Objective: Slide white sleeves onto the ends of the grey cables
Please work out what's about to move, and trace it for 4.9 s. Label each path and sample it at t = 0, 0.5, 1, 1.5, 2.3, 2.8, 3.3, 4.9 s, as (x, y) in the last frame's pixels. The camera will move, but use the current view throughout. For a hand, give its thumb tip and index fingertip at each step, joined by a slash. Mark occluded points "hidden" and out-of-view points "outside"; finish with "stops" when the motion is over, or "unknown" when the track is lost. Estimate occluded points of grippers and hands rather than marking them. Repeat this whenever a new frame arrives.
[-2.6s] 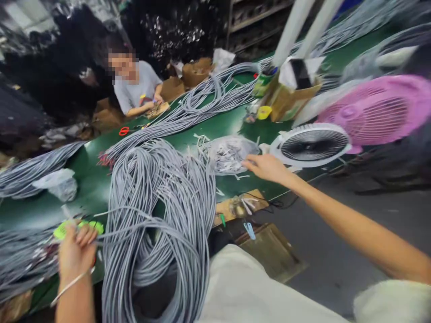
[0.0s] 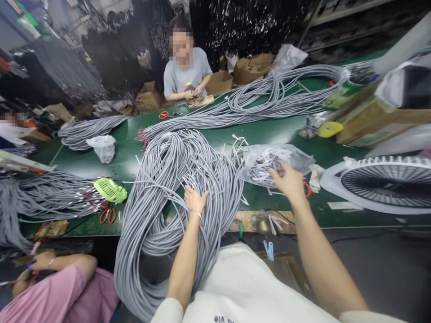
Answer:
bundle of grey cables: (183, 197) (182, 194) (185, 192) (185, 194) (187, 196) (189, 191) (189, 190) (183, 183)
left hand: (205, 192)/(187, 186) (198, 187)/(195, 183) (203, 186)/(204, 188) (204, 184)/(205, 191) (217, 192)/(217, 198) (211, 186)/(208, 196) (211, 187)/(206, 197) (208, 185)/(205, 190)
right hand: (267, 168)/(269, 161) (208, 186)/(205, 184) (191, 170)/(193, 176) (196, 166)/(199, 171) (226, 170)/(221, 175) (242, 165)/(239, 166) (295, 139)/(298, 141) (275, 137)/(258, 133)

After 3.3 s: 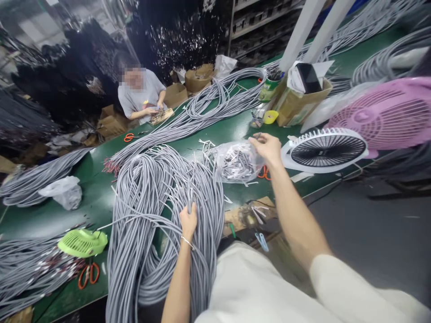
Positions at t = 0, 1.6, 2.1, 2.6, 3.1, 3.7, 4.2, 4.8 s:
bundle of grey cables: (174, 214) (167, 207) (174, 215) stops
left hand: (194, 202)/(193, 214) (192, 199)/(191, 205) (194, 201)/(193, 208) (200, 206)/(196, 216) (194, 206)/(190, 212) (205, 213)/(194, 203) (195, 212)/(189, 205) (196, 213)/(194, 204)
right hand: (248, 138)/(251, 138) (226, 149)/(213, 147) (205, 182)/(204, 183) unknown

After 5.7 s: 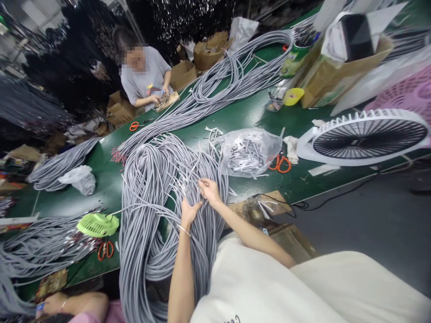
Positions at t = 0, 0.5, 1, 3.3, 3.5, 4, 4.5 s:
bundle of grey cables: (178, 205) (178, 206) (175, 205) (175, 203) (173, 205) (172, 203) (170, 214)
left hand: (202, 201)/(196, 192) (203, 203)/(196, 193) (203, 203)/(197, 196) (192, 201)/(193, 199) (189, 198)/(193, 198) (188, 196)/(194, 200) (190, 201)/(191, 203)
right hand: (196, 181)/(196, 182) (203, 183)/(200, 182) (287, 125)/(272, 128) (201, 140)/(203, 149) (184, 168)/(191, 171) (189, 188)/(194, 190) (198, 148)/(206, 158)

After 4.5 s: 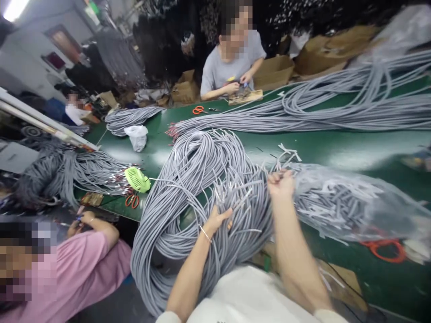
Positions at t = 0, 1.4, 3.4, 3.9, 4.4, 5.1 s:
bundle of grey cables: (203, 208) (208, 215) (195, 206) (201, 205) (209, 202) (211, 200)
left hand: (233, 209)/(228, 210) (222, 218)/(215, 216) unknown
right hand: (274, 161)/(273, 176) (358, 128)/(324, 149) (205, 193)/(203, 180) (222, 198)/(225, 174) (226, 189)/(227, 172) (235, 170)/(233, 175)

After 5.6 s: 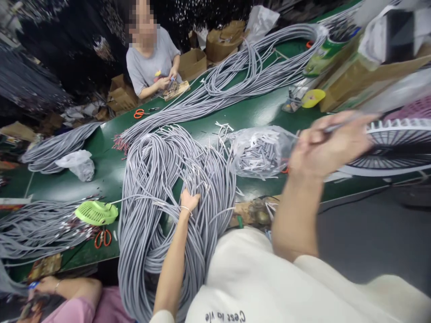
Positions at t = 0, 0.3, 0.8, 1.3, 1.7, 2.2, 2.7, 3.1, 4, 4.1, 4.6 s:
left hand: (198, 196)/(197, 191) (196, 199)/(196, 194) (196, 200)/(196, 198) (200, 200)/(200, 194) (200, 199)/(200, 198) (199, 200)/(199, 197) (198, 198)/(199, 196) (198, 199)/(199, 196) (206, 199)/(201, 192) (206, 199)/(202, 189) (210, 203)/(205, 190)
right hand: (341, 117)/(289, 128) (234, 162)/(234, 161) (195, 187)/(190, 185) (313, 135)/(318, 117) (192, 180)/(199, 187) (236, 140)/(223, 147) (196, 167)/(199, 177) (215, 157)/(210, 163) (195, 191)/(196, 186) (197, 193)/(200, 188) (206, 200)/(209, 200)

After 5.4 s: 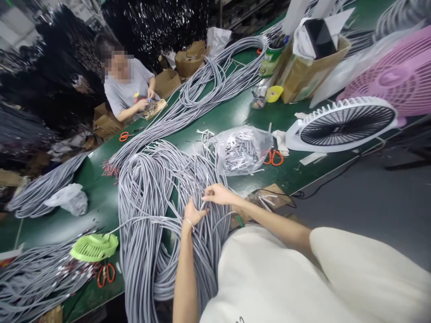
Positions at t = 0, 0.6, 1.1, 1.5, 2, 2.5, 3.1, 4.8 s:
left hand: (208, 210)/(198, 197) (206, 208)/(199, 198) (211, 216)/(200, 201) (210, 206)/(202, 196) (201, 198)/(202, 197) stops
right hand: (200, 200)/(204, 201) (197, 205)/(197, 206) (213, 215)/(211, 214) (237, 205)/(239, 210) (194, 173)/(195, 179) unknown

